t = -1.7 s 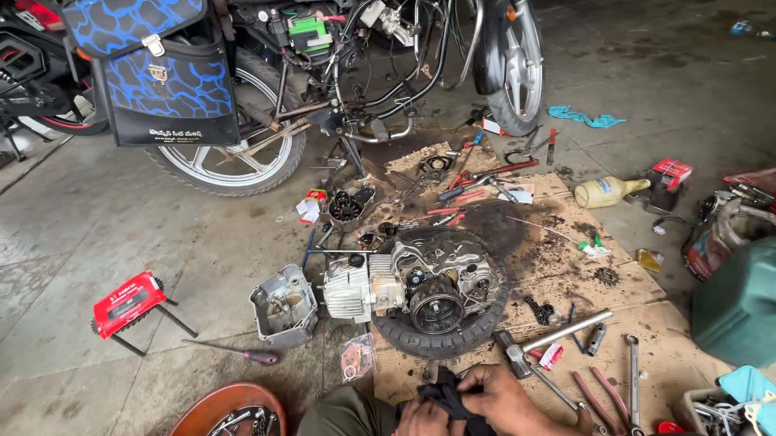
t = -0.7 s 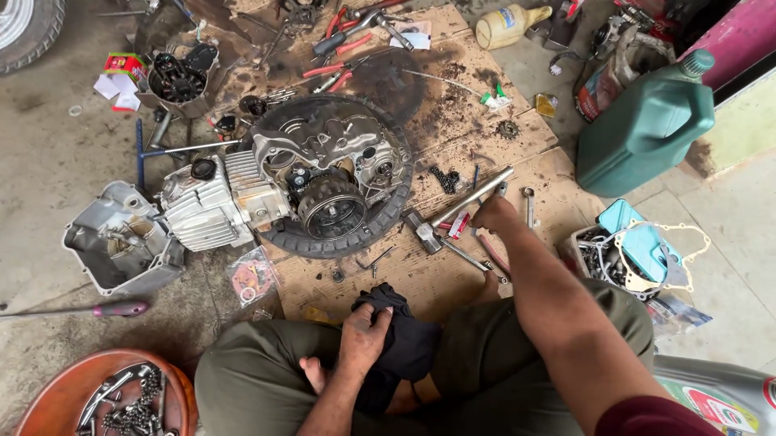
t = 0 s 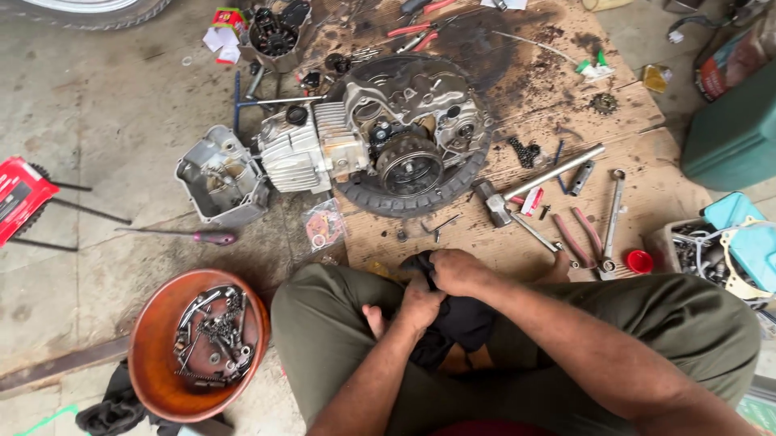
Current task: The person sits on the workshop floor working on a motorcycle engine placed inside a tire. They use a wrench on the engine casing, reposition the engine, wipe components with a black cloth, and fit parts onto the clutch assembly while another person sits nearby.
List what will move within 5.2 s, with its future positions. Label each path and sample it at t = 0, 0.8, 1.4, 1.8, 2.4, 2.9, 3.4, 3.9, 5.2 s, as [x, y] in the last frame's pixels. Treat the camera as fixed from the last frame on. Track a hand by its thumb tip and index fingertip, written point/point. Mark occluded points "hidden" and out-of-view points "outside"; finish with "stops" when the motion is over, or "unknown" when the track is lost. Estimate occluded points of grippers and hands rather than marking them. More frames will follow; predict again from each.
black cloth: [451, 315] [464, 260] [658, 319] [487, 257] [463, 294] [460, 286] [462, 277] [463, 269] [461, 221]
left hand: [450, 284]/[439, 278] [382, 263]/[369, 239] [540, 376]/[534, 341] [456, 302]/[448, 264] [446, 299]/[454, 290] [450, 298]/[451, 281] [452, 293]/[450, 270] [452, 272]/[448, 251] [337, 235]/[334, 224]
right hand: [431, 275]/[438, 267] [566, 185]/[542, 186] [715, 194]/[691, 181] [522, 248]/[527, 252] [401, 212]/[402, 195] [442, 217]/[443, 215] [574, 194]/[575, 202] [508, 213]/[507, 216] [423, 225]/[423, 188]

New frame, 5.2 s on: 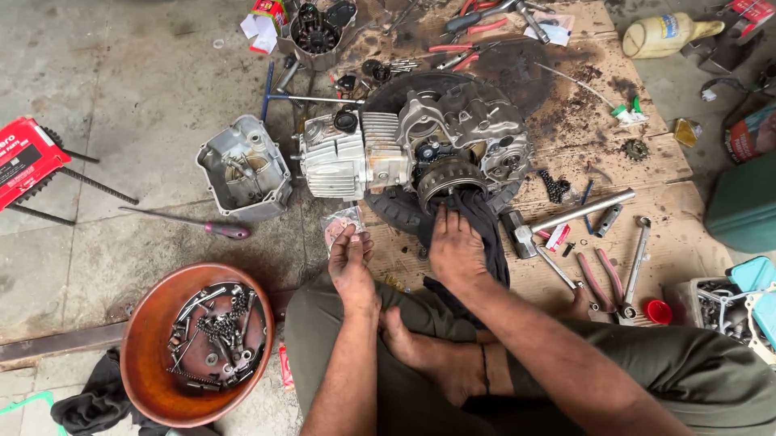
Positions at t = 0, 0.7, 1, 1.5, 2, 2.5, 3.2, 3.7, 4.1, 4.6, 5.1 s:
black cloth: [483, 242] [463, 223] [474, 240] [441, 192] [479, 235] [477, 235] [426, 213] [450, 249] [452, 245] [454, 248] [458, 251]
right hand: [443, 242]/[448, 204] [415, 231]/[427, 208] [467, 240]/[459, 202] [413, 251]/[429, 210] [432, 258]/[440, 209] [426, 246]/[433, 203] [414, 251]/[422, 239] [416, 253]/[419, 244] [428, 259]/[436, 254] [415, 261]/[416, 252] [476, 246]/[483, 243]

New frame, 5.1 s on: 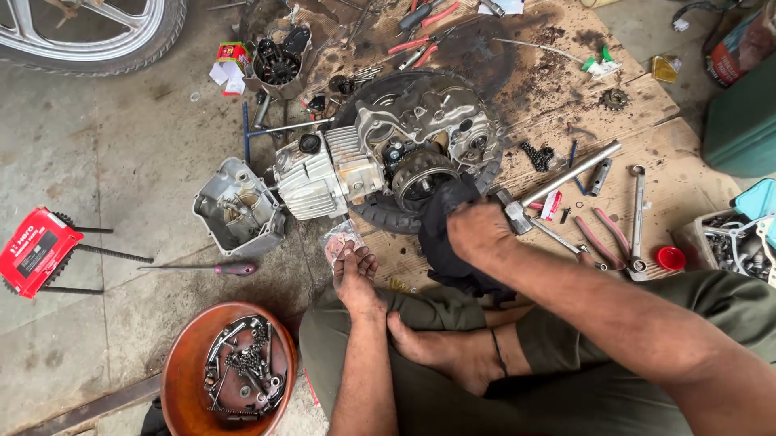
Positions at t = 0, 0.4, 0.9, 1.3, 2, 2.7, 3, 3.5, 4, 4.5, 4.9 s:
black cloth: [451, 240] [416, 226] [427, 245] [430, 245] [446, 219] [447, 226] [450, 219] [434, 227] [470, 245] [418, 222] [427, 235]
right hand: [467, 232]/[474, 227] [411, 238]/[417, 226] [426, 237]/[430, 217] [430, 232]/[434, 219] [437, 188]/[440, 175] [439, 183]/[439, 167] [407, 213]/[395, 198] [436, 206]/[438, 195] [410, 249]/[411, 239] [428, 176]/[423, 186] [402, 196]/[412, 199]

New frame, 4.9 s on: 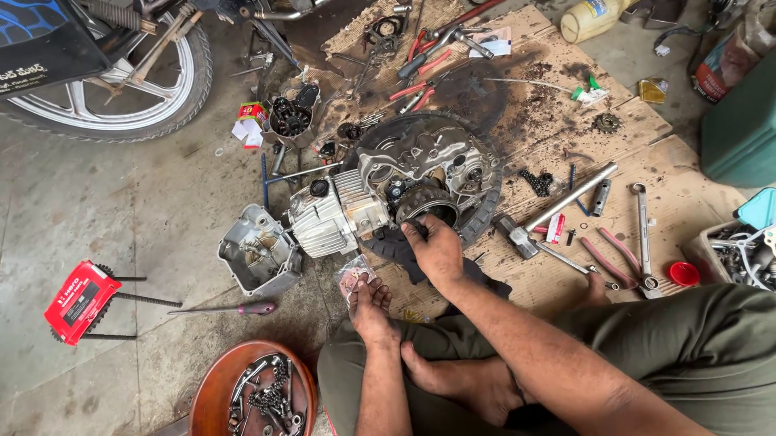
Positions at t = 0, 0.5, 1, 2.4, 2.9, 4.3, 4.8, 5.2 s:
black cloth: [430, 264] [426, 262] [415, 260] [458, 266] [457, 276] [459, 278] [458, 273] [456, 269]
right hand: [404, 228]/[413, 229] [415, 221]/[422, 222] [405, 239]/[416, 231] [443, 211]/[458, 203] [451, 239]/[465, 235] [461, 233]/[476, 223] [460, 221]/[476, 210] [454, 211]/[462, 200]

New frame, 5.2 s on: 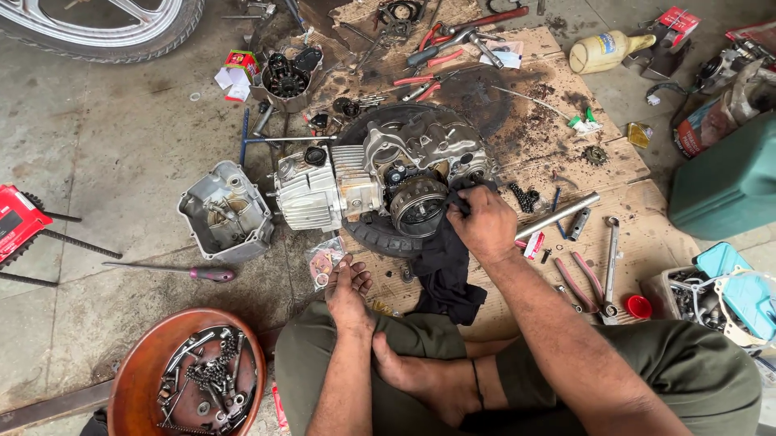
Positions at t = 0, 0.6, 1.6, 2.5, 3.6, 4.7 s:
black cloth: [446, 264] [444, 264] [422, 264] [437, 275] [417, 257] [450, 254]
right hand: [455, 206]/[465, 197] [415, 221]/[411, 209] [405, 228]/[421, 227] [437, 235]/[454, 229] [414, 255]/[421, 244] [448, 236]/[460, 224]

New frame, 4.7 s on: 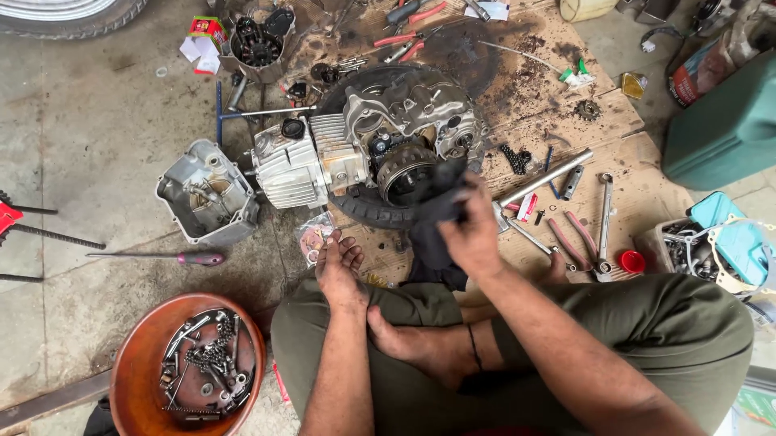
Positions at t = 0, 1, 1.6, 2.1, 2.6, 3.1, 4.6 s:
black cloth: [436, 228] [446, 219] [446, 209] [440, 218] [433, 224] [424, 228] [430, 218]
right hand: [433, 209]/[446, 196] [394, 204]/[404, 200] [410, 231]/[434, 202] [390, 215]/[399, 201] [405, 222]/[411, 193] [410, 199]/[426, 208] [413, 221]/[426, 188]

